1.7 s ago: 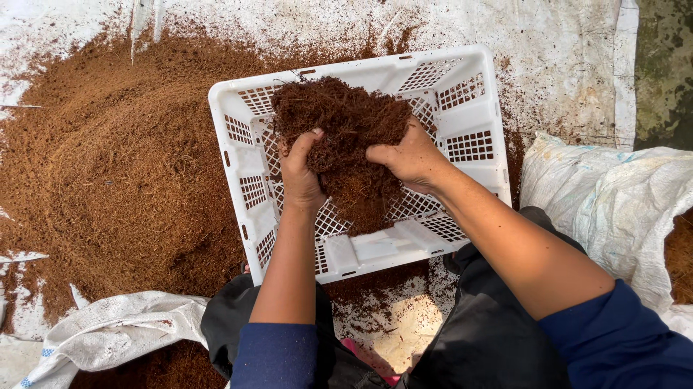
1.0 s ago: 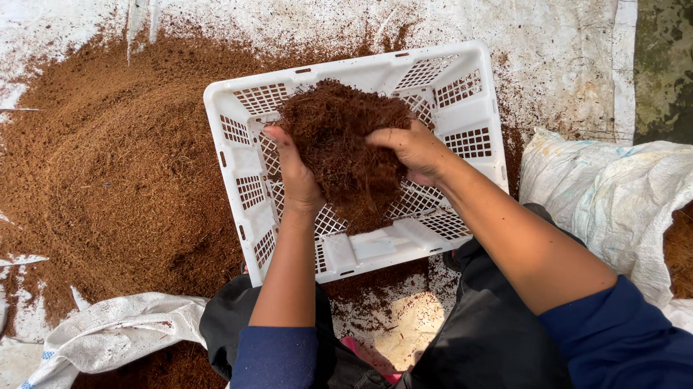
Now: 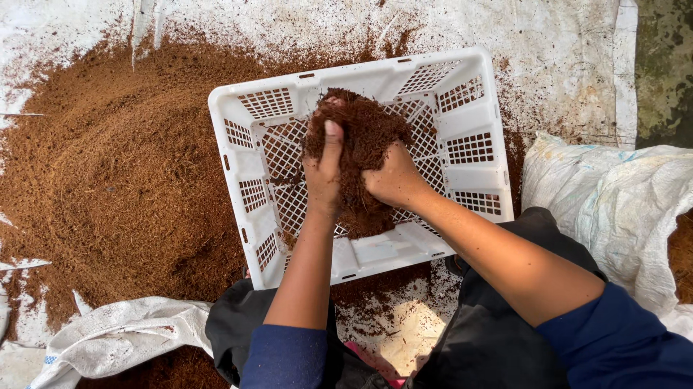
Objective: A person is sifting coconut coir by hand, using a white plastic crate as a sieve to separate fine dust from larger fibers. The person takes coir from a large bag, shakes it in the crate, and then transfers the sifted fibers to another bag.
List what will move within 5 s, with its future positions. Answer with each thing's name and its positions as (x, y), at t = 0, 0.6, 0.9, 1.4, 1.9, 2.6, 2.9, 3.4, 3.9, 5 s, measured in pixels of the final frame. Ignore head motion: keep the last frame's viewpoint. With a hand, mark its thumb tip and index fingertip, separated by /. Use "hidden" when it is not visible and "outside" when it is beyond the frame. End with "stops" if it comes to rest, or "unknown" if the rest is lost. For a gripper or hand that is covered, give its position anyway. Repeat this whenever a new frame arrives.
clump of brown coconut coir: (360, 140) (336, 155) (347, 138) (364, 128) (344, 140) (356, 131) (356, 132) (369, 138) (371, 147) (368, 169)
left hand: (343, 132)/(343, 116) (285, 145)/(277, 137) (347, 138)/(315, 122) (380, 140)/(359, 123) (331, 111)/(337, 114) (265, 119)/(299, 121) (312, 111)/(314, 126) (343, 138)/(326, 121) (338, 106)/(307, 115) (297, 166)/(281, 181)
right hand: (362, 174)/(378, 183) (341, 181)/(344, 155) (358, 158)/(356, 142) (373, 184)/(368, 160) (344, 205)/(339, 140) (364, 144)/(360, 141) (420, 104)/(408, 100) (400, 121)/(407, 110) (408, 108)/(410, 104) (470, 80)/(434, 96)

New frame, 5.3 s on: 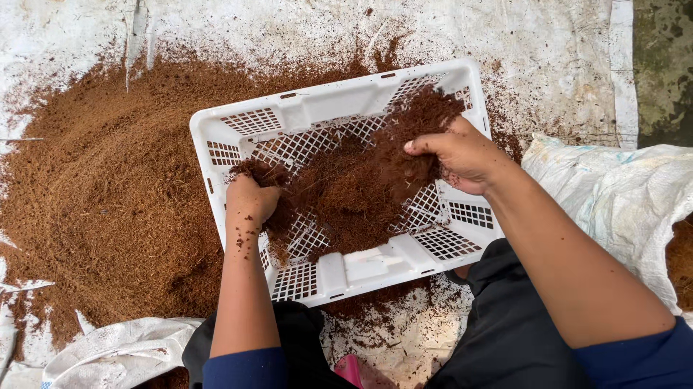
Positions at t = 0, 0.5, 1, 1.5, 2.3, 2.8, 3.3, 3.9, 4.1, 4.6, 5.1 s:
left hand: (269, 194)/(263, 203) (282, 204)/(258, 203) (309, 225)/(294, 188) (312, 213)/(315, 177) (368, 192)/(333, 157) (392, 185)/(373, 153) (349, 156)/(358, 167) (361, 141)/(367, 172) (361, 168)/(341, 156) (363, 218)/(354, 184) (364, 200)/(353, 162)
right hand: (420, 153)/(416, 142) (393, 141)/(393, 142) (394, 140)/(394, 144) (413, 177)/(393, 157) (402, 150)/(391, 127) (365, 138)/(355, 138) (360, 195)/(366, 175) (377, 184)/(367, 169) (408, 174)/(414, 149) (400, 200)/(406, 165) (352, 214)/(352, 164)

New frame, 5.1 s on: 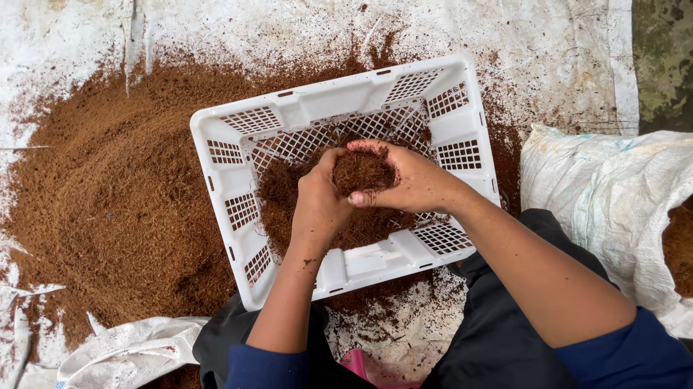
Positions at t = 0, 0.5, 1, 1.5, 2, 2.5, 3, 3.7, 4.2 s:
clump of brown coconut coir: (362, 175) (356, 167) (357, 166) (356, 165) (359, 169) (355, 162) (356, 173) (351, 178) (330, 193)
left hand: (362, 195)/(351, 158) (373, 196)/(346, 143) (354, 187)/(344, 149) (364, 168)/(352, 137) (377, 188)/(362, 156) (341, 162)/(326, 137) (345, 158)/(337, 142) (306, 149)/(326, 172) (342, 211)/(290, 177)
right hand: (349, 210)/(349, 160) (356, 189)/(362, 161) (368, 176)/(357, 150) (368, 129)/(363, 127) (342, 132)/(365, 154) (366, 152)/(367, 139) (390, 168)/(375, 139) (382, 135)/(377, 139) (371, 179)/(381, 180)

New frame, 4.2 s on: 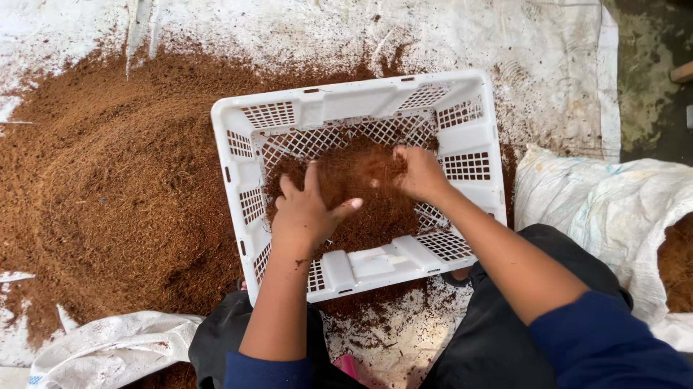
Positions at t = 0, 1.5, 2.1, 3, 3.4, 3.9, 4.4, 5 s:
clump of brown coconut coir: (352, 189) (348, 197) (350, 196) (349, 196) (344, 196) (303, 252) stops
left hand: (365, 207)/(311, 172) (332, 221)/(302, 206) (330, 224)/(302, 213) (325, 227)/(301, 218) (319, 220)/(304, 207) outside/(135, 381) outside outside
right hand: (385, 180)/(394, 182) (386, 180)/(391, 192) (407, 191)/(414, 178) (389, 213)/(391, 201) (337, 224)/(346, 193) (140, 316)/(126, 295) (231, 342)/(251, 339) outside/(241, 363)

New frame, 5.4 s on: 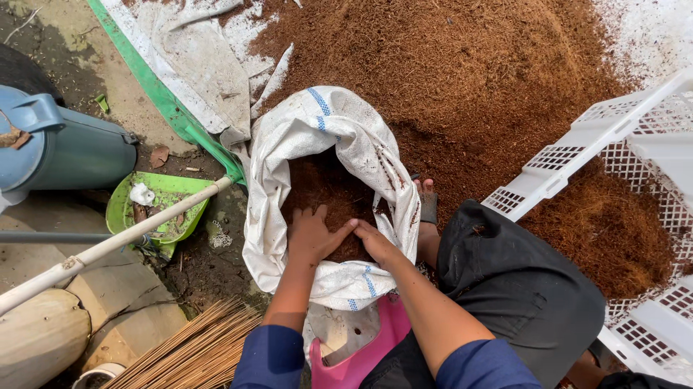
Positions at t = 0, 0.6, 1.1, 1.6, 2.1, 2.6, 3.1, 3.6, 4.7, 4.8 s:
clump of brown coconut coir: (338, 225) (336, 225) (329, 206) (410, 160) outside outside outside outside outside outside
left hand: (358, 224)/(326, 214) (350, 232)/(324, 228) (341, 196)/(315, 189) (424, 148)/(397, 140) outside outside outside outside outside outside
right hand: (350, 230)/(351, 225) (337, 229)/(352, 227) (330, 214)/(343, 214) (390, 177)/(407, 142) outside outside outside outside outside outside

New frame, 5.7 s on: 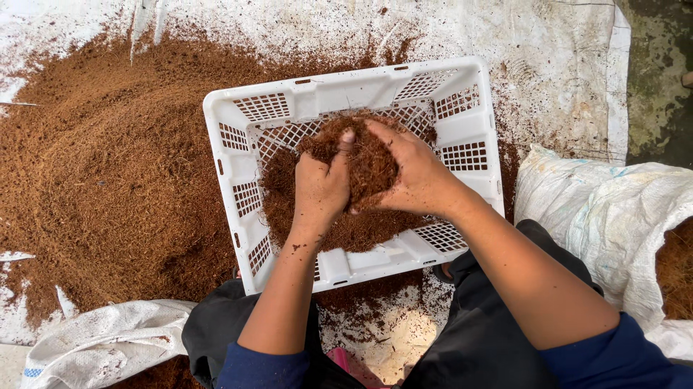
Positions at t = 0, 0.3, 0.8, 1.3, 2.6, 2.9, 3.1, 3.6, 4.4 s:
clump of brown coconut coir: (355, 160) (352, 144) (367, 138) (364, 139) (352, 187) (357, 183) (355, 188) (346, 192) (353, 185)
left hand: (347, 134)/(353, 158) (384, 160)/(368, 181) (361, 174)/(369, 163) (346, 155)/(346, 154) (335, 186)/(315, 166) (331, 178)/(311, 158) (332, 181)/(309, 158) (335, 187)/(308, 167) (356, 206)/(335, 171)
right hand: (365, 210)/(360, 126) (382, 177)/(367, 143) (395, 161)/(380, 139) (394, 148)/(392, 134) (394, 195)/(392, 171) (359, 222)/(360, 212) (390, 196)/(394, 183) (364, 213)/(369, 190) (361, 176)/(371, 180)

